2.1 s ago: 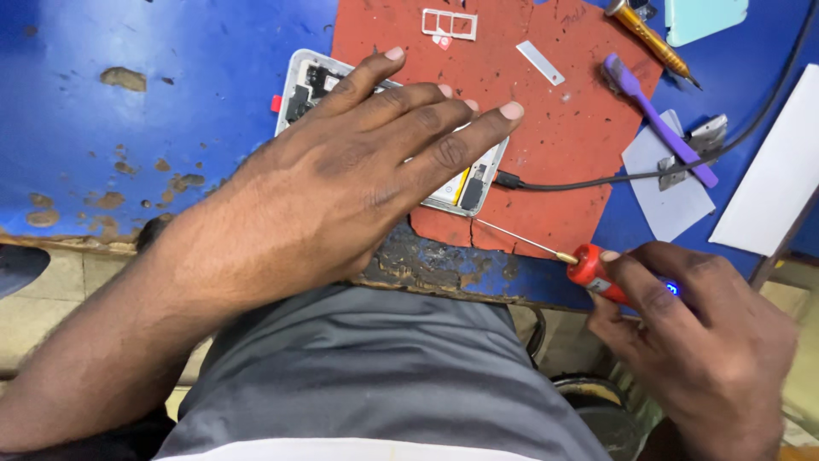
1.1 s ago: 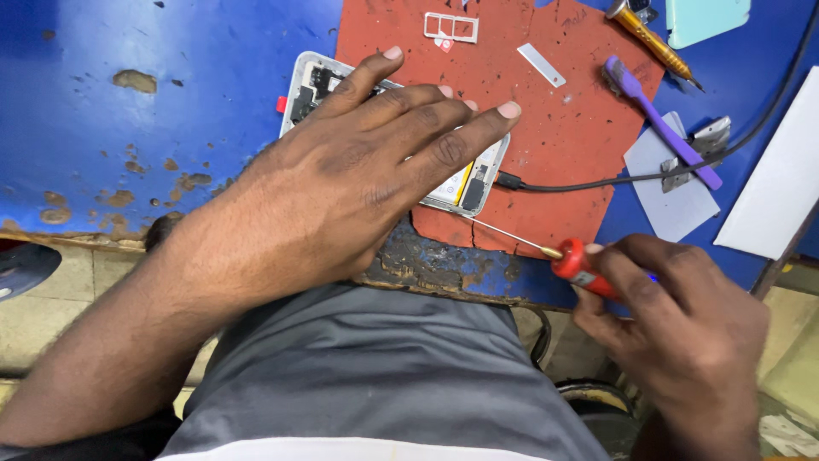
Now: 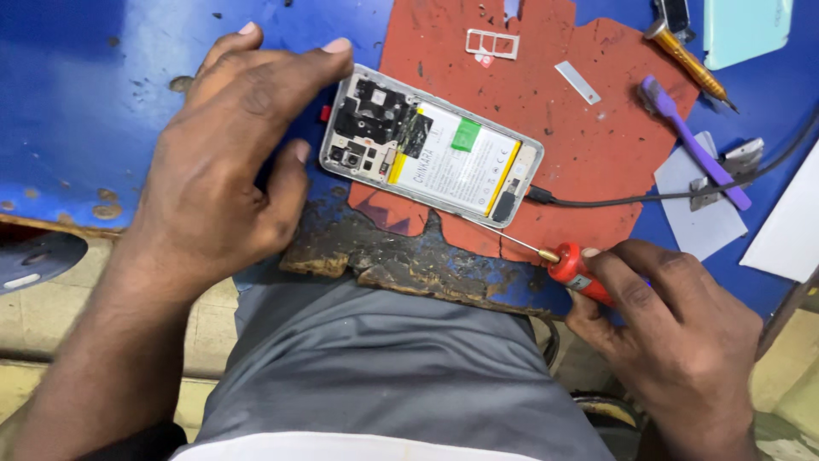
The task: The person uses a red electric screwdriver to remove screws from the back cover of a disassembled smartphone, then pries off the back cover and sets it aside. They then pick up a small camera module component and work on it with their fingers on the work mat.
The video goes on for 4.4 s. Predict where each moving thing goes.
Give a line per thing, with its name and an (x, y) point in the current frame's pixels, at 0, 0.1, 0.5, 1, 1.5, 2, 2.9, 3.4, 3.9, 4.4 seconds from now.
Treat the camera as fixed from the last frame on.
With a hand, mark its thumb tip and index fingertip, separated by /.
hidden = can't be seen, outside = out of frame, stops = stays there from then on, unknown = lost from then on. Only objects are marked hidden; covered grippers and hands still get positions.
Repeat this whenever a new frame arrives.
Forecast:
red electric screwdriver: (582, 275) (573, 272) (541, 265) (501, 247) (456, 233) (407, 228) (513, 343) (662, 268) (658, 267) (596, 263)
opened smartphone with exposed battery: (431, 146) (424, 145) (407, 142) (390, 132) (377, 126) (381, 129) (417, 149) (417, 149) (429, 152) (419, 156)
left hand: (293, 137)/(341, 49) (262, 126)/(297, 43) (216, 126)/(259, 40) (178, 127)/(209, 20) (158, 130)/outside (141, 131)/outside (305, 357)/(282, 333) (169, 74)/(175, 42) (436, 206)/(481, 123) (441, 210)/(462, 128)
right hand: (590, 282)/(601, 258) (580, 284)/(592, 254) (549, 281)/(555, 243) (508, 273)/(512, 224) (467, 259)/(462, 208) (416, 252)/(411, 197) (504, 350)/(532, 306) (631, 271)/(691, 244) (632, 278)/(683, 236) (572, 272)/(627, 233)

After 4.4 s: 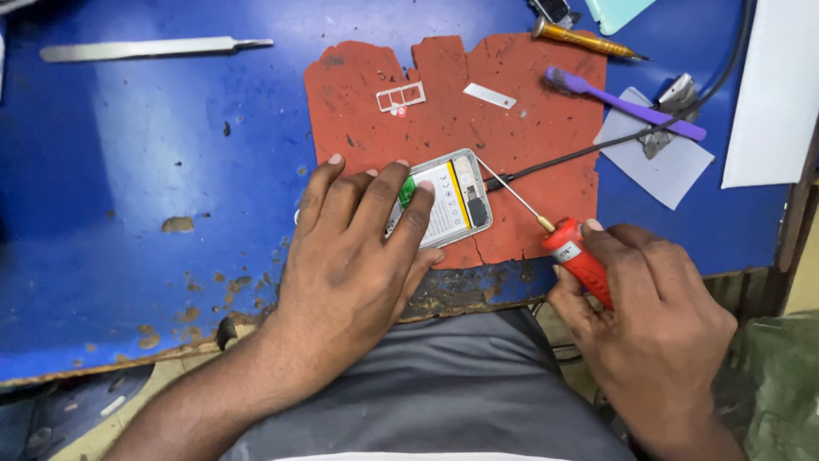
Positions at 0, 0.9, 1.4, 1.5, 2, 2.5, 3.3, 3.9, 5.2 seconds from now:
red electric screwdriver: (580, 261) (570, 273) (569, 250) (574, 242) (611, 184) (614, 164) (595, 161) (505, 173) (577, 278)
opened smartphone with exposed battery: (403, 207) (393, 211) (391, 212) (390, 213) (386, 209) (390, 204) (390, 202) (392, 203) (378, 208)
left hand: (431, 260)/(423, 192) (417, 266)/(404, 196) (417, 268)/(400, 199) (414, 267)/(399, 197) (393, 255)/(395, 191) (401, 242)/(413, 188) (402, 240)/(410, 192) (400, 251)/(405, 203) (381, 255)/(397, 207)
right hand: (565, 272)/(596, 230) (560, 283)/(593, 243) (572, 272)/(592, 219) (581, 268)/(596, 210) (626, 193)/(617, 156) (628, 169)/(614, 134) (612, 165)/(597, 133) (534, 190)/(532, 152) (550, 273)/(598, 258)

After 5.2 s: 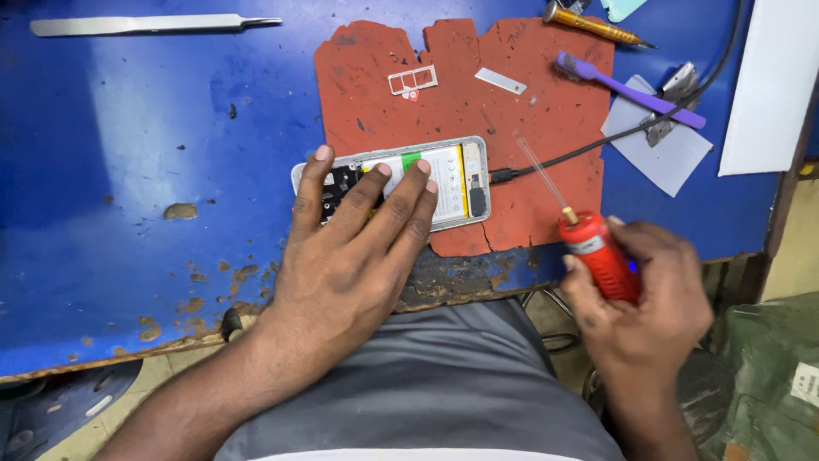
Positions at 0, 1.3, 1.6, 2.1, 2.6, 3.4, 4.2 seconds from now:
red electric screwdriver: (599, 256) (804, 91) (774, 102) stops
opened smartphone with exposed battery: (394, 192) (483, 205) (460, 203) (414, 215) (501, 50) (466, 56) (481, 39)
left hand: (404, 236)/(422, 188) (542, 269)/(549, 258) (394, 284)/(393, 184) (366, 257)/(359, 193) (443, 34)/(438, 25) (424, 53)/(425, 41) (388, 38)/outside
right hand: (567, 254)/(617, 237) (775, 107)/outside (696, 148)/(749, 123) (473, 218)/(451, 189) (555, 88)/outside (527, 93)/outside (534, 75)/outside

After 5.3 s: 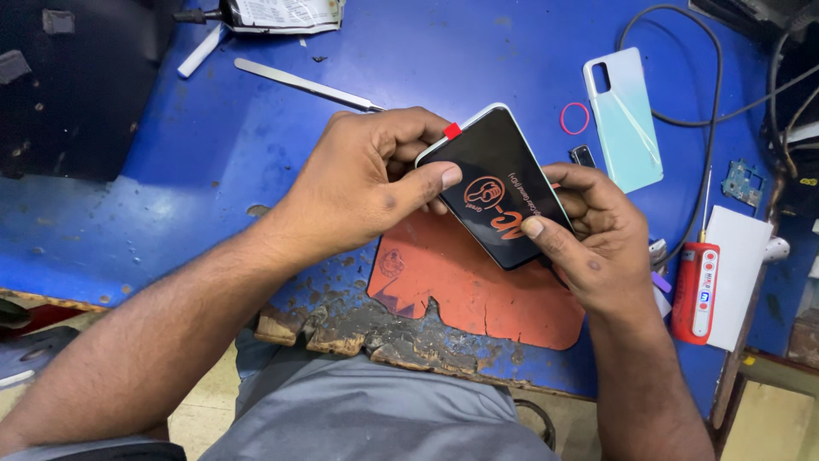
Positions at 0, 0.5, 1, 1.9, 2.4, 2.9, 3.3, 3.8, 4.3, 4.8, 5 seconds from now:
red electric screwdriver: (695, 289) (695, 289) (695, 289) (695, 289) (695, 289) (695, 289) (703, 286) (776, 305) (626, 165) (619, 180) (592, 187)
opened smartphone with exposed battery: (496, 188) (524, 228) (456, 272) (458, 267) stops
light blue phone back cover with grey inside: (623, 120) (623, 120) (623, 120) (623, 120) (637, 106) (531, 157) (494, 142) (481, 105) (522, 126) (512, 155) (492, 167)
left hand: (452, 171)/(463, 151) (439, 210)/(449, 163) (435, 286)/(455, 237) (444, 307)/(467, 226) (476, 220)/(484, 160) (523, 177)/(531, 144) (502, 158)/(510, 106) (479, 116)/(484, 85) (489, 116)/(495, 109) (483, 105)/outside (490, 137)/(518, 29)
right hand: (528, 220)/(537, 173) (552, 248)/(569, 228) (479, 314)/(474, 287) (534, 253)/(563, 195) (651, 140)/(689, 105) (619, 266)/(628, 263) (697, 281)/(752, 263) (808, 265)/(798, 248) (580, 181)/(623, 122) (575, 201)/(616, 143) (552, 209)/(582, 152)

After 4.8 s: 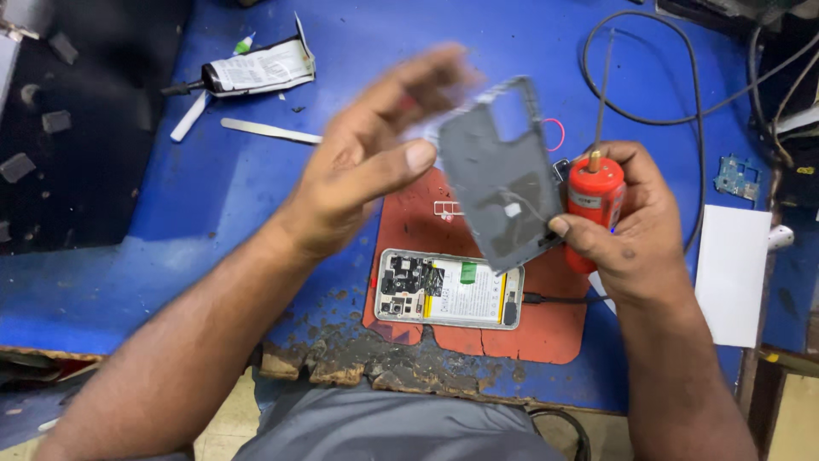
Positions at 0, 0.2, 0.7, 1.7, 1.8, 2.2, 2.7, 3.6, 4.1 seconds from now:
red electric screwdriver: (594, 202) (569, 211) (566, 183) (568, 204) (565, 205) (559, 209) (562, 209) (556, 213) (556, 213)
light blue phone back cover with grey inside: (500, 174) (475, 191) (436, 193) (400, 227) (400, 226) (401, 227) (401, 227) (404, 226) (403, 215)
left hand: (435, 156)/(439, 48) (440, 189)/(465, 79) (441, 178)/(464, 109) (422, 193)/(449, 176) (419, 194)/(449, 175) (418, 194)/(453, 165) (414, 194)/(451, 167) (410, 188)/(448, 163) (408, 173)/(450, 139)
right hand: (555, 224)/(588, 164) (532, 234)/(556, 176) (543, 196)/(554, 149) (549, 204)/(552, 169) (544, 214)/(553, 174) (536, 215)/(546, 175) (540, 212)/(551, 174) (540, 215)/(546, 179) (536, 208)/(543, 177)

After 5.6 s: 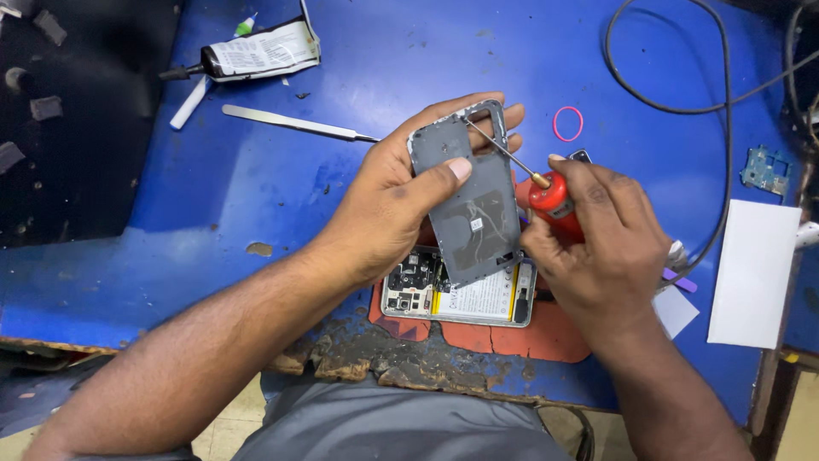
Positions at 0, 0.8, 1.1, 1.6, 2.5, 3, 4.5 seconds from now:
red electric screwdriver: (554, 205) (554, 210) (555, 211) (548, 214) (539, 217) stops
light blue phone back cover with grey inside: (466, 195) (468, 206) (467, 202) (470, 205) (473, 223) (474, 225) (472, 217)
left hand: (468, 166)/(494, 102) (472, 176)/(499, 116) (470, 170)/(496, 109) (469, 174)/(498, 116) (477, 191)/(514, 130) stops
right hand: (546, 211)/(565, 165) (544, 215)/(564, 168) (549, 216)/(564, 171) (543, 219)/(556, 167) (535, 226)/(541, 178) stops

